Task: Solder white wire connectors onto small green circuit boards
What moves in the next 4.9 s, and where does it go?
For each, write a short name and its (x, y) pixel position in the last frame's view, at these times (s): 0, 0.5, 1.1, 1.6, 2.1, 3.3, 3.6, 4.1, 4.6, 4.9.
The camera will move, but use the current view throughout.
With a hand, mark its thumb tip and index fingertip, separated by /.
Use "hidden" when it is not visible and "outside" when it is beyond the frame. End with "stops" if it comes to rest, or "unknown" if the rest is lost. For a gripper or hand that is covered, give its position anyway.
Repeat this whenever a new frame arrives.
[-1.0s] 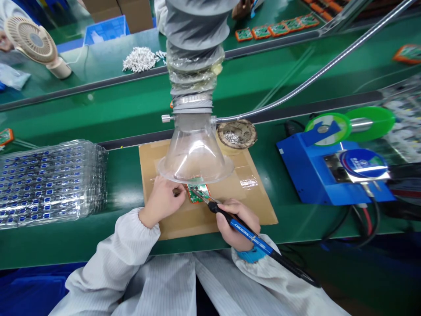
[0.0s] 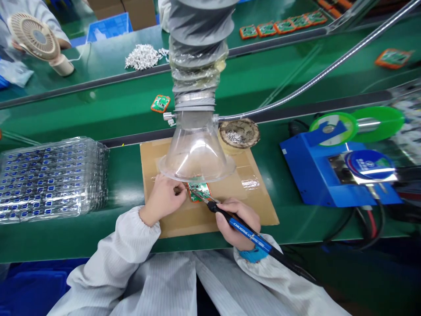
blue soldering iron: (243, 228) (244, 224) (244, 216) (264, 215) (272, 186) (272, 201) (275, 202) (273, 211) (218, 209) (215, 210)
green circuit board in orange case: (199, 190) (199, 190) (193, 180) (192, 178) (201, 183) (50, 113) stops
green circuit board in orange case: (160, 104) (160, 104) (160, 104) (160, 104) (160, 104) (114, 114) (145, 189) (193, 216) (187, 196) (187, 198)
left hand: (182, 190)/(182, 196) (182, 190)/(181, 196) (182, 189)/(182, 195) (183, 189)/(183, 192) (181, 193)/(183, 196) (117, 120)/(120, 123) (142, 179)/(140, 183) (186, 213)/(177, 211) (113, 188)/(117, 187) (42, 192)/(52, 187)
right hand: (217, 211)/(216, 209) (218, 209)/(219, 208) (220, 204)/(220, 204) (241, 201)/(239, 199) (255, 173)/(264, 162) (251, 190)/(257, 182) (254, 189)/(259, 180) (250, 197)/(253, 188) (202, 204)/(201, 185) (200, 206)/(198, 188)

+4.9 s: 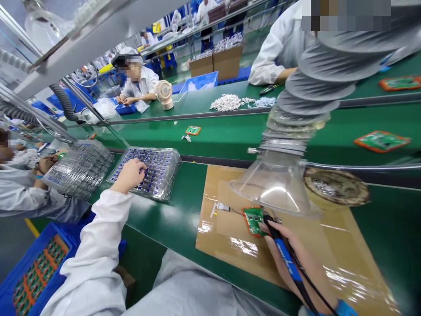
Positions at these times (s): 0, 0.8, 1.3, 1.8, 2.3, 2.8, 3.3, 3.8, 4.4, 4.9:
blue soldering iron: (284, 253) (291, 251) (300, 254) (312, 261) (328, 279) (319, 276) (319, 277) (317, 279) (319, 280) outside
green circuit board in orange case: (255, 220) (268, 221) (276, 216) stops
small blue component: (141, 170) (248, 219) hidden hidden hidden hidden hidden hidden hidden hidden
left hand: (142, 171)/(145, 170) (246, 217)/(234, 217) (263, 237)/(257, 240) (249, 222)/(247, 227) (240, 215)/(241, 223) stops
right hand: (263, 239)/(265, 221) (273, 235)/(276, 221) (264, 231)/(275, 223) (278, 236)/(286, 228) (293, 254)/(293, 249) (286, 248)/(287, 246) (286, 249)/(286, 247) (285, 250)/(285, 248) (286, 253)/(287, 250) (382, 247)/(395, 241)

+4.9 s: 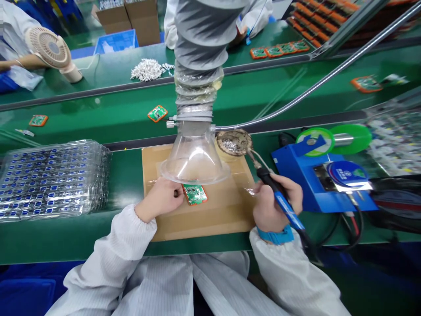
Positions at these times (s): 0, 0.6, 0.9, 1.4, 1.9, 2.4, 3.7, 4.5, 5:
blue soldering iron: (280, 197) (275, 191) (275, 195) (284, 198) (215, 215) (212, 219) (219, 213) (222, 208) (247, 216)
green circuit board in orange case: (195, 193) (151, 163) (153, 152) (155, 133) (157, 113) stops
green circuit board in orange case: (157, 113) (157, 113) (137, 115) (151, 152) (197, 193) (192, 199) (197, 195) (197, 191) (200, 193)
left hand: (178, 196)/(179, 201) (149, 152)/(142, 155) (159, 119)/(159, 113) (144, 159)/(151, 161) (147, 195)/(155, 200) (45, 201)/(46, 194) (188, 195)/(185, 198) (195, 200)/(196, 203) (184, 193)/(186, 200)
right hand: (259, 183)/(263, 176) (259, 178)/(261, 170) (258, 181)/(260, 173) (269, 189)/(269, 182) (200, 207)/(199, 192) (196, 215)/(194, 197) (204, 204)/(204, 190) (199, 199)/(204, 188) (224, 206)/(223, 198)

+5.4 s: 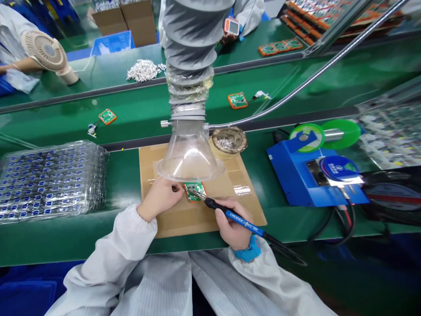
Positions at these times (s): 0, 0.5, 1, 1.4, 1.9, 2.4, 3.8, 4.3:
blue soldering iron: (234, 217) (231, 220) (232, 221) (233, 223) (241, 217) (262, 188) (269, 197) (258, 207)
green circuit board in orange case: (195, 190) (194, 190) (196, 189) (195, 190) (194, 190) (198, 194) (44, 131) (44, 131)
green circuit board in orange case: (237, 100) (237, 100) (237, 100) (237, 100) hidden hidden (159, 137) (189, 185)
left hand: (179, 191)/(180, 197) (179, 191)/(179, 197) (180, 190)/(179, 197) (180, 191)/(180, 197) (179, 191)/(179, 197) (175, 193)/(173, 199) (148, 143)/(152, 146) (160, 196)/(177, 197)
right hand: (215, 208)/(214, 204) (213, 209)/(212, 207) (212, 210)/(212, 208) (213, 211)/(213, 208) (223, 207)/(222, 203) (248, 177)/(252, 171) (249, 184)/(251, 178) (241, 195)/(241, 186)

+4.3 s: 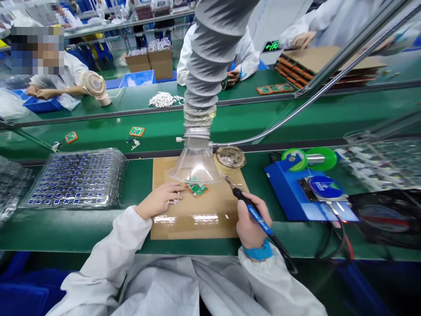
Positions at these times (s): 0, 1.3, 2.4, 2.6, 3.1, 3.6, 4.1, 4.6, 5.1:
blue soldering iron: (254, 212) (210, 219) (214, 210) (212, 208) (225, 212) (231, 222) (228, 221) (228, 221) (238, 218)
green circuit board in orange case: (196, 187) (189, 198) (190, 189) (191, 188) (194, 191) stops
left hand: (169, 199)/(183, 201) (71, 189)/(70, 192) (192, 204)/(193, 207) (192, 204)/(192, 209) (184, 199)/(184, 205) stops
right hand: (239, 201)/(240, 194) (199, 210)/(198, 197) (195, 202)/(200, 194) (196, 201)/(200, 194) (208, 203)/(212, 196) (213, 213)/(212, 210) (211, 212)/(211, 209) (210, 212)/(210, 210) (222, 210)/(220, 209)

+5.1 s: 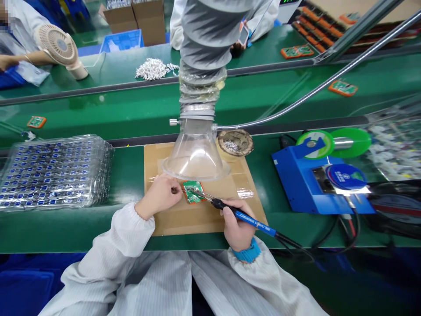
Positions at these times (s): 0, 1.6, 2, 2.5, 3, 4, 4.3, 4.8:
blue soldering iron: (243, 216) hidden (259, 209) (209, 203) (209, 203) (213, 202) stops
green circuit board in orange case: (193, 191) (15, 103) stops
small blue component: hidden (31, 213) (112, 203) (187, 194) stops
left hand: (178, 191)/(178, 199) (49, 203)/(32, 202) (114, 190)/(116, 191) (191, 196)/(191, 198) (191, 199)/(192, 197) (188, 192)/(189, 195) stops

